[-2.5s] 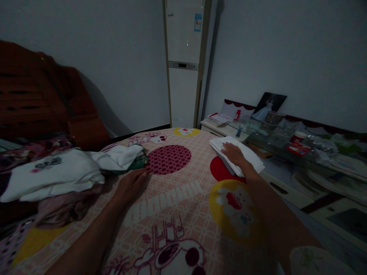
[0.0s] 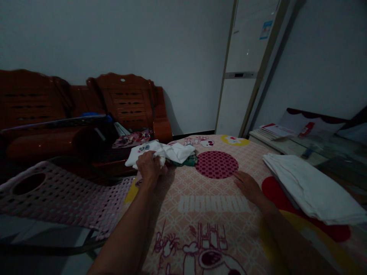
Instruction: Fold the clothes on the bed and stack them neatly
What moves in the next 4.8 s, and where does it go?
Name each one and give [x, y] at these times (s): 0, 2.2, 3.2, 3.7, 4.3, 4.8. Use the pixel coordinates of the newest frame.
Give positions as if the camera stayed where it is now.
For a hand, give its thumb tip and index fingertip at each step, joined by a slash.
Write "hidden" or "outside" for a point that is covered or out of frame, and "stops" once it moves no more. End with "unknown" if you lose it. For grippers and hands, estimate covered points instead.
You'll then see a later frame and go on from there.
white T-shirt with a small print: [157, 154] [210, 173] [210, 170] [204, 166] [211, 170] [210, 169]
left hand: [157, 157]/[156, 153] [203, 173]/[204, 175] [179, 154]/[177, 159] unknown
right hand: [236, 180]/[231, 175] [245, 168]/[242, 169] [240, 171]/[244, 181] [281, 167]/[279, 174] [263, 165]/[264, 162] [241, 181]/[236, 177]

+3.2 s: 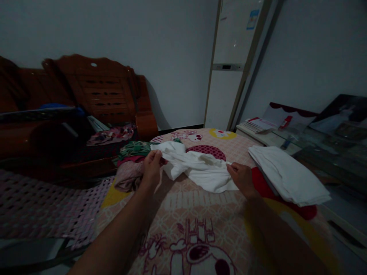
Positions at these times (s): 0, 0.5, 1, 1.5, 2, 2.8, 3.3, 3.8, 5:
white T-shirt with a small print: [196, 166] [192, 161] [199, 165] [197, 164] [205, 169] [206, 169] [199, 172] [201, 173] [208, 178]
right hand: [227, 165]/[230, 174] [263, 158]/[261, 165] [247, 158]/[249, 154] [227, 174]/[223, 170] [237, 162]/[236, 161] [241, 162]/[240, 161] [236, 160]/[234, 158] [210, 182]/[205, 182] [260, 164]/[260, 167]

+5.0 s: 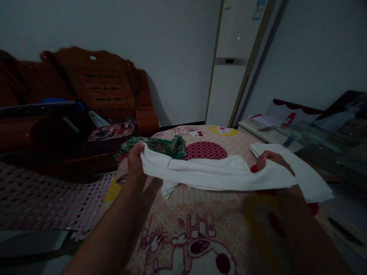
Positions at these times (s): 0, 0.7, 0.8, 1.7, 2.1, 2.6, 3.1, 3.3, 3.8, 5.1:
white T-shirt with a small print: [209, 174] [211, 200] [211, 200] [209, 203] [210, 205] [210, 205] [210, 198] [213, 202] [215, 204] [209, 190]
right hand: [262, 161]/[262, 164] [237, 163]/[236, 161] [236, 164]/[235, 165] [240, 168]/[241, 171] [234, 175]/[233, 174] [235, 181]/[236, 180] [240, 160]/[243, 159] [239, 163]/[242, 163] [240, 176]/[244, 176] [248, 155]/[247, 155]

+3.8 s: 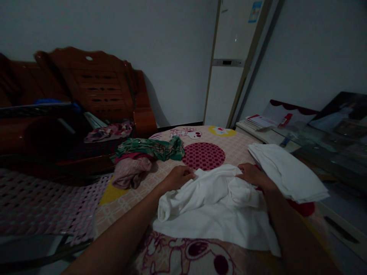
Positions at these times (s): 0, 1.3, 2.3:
white T-shirt with a small print: [213, 205] [207, 191] [206, 175]
left hand: [194, 176]/[191, 179] [168, 156]/[169, 153] [175, 133]/[173, 122]
right hand: [238, 177]/[242, 176] [245, 156]/[244, 155] unknown

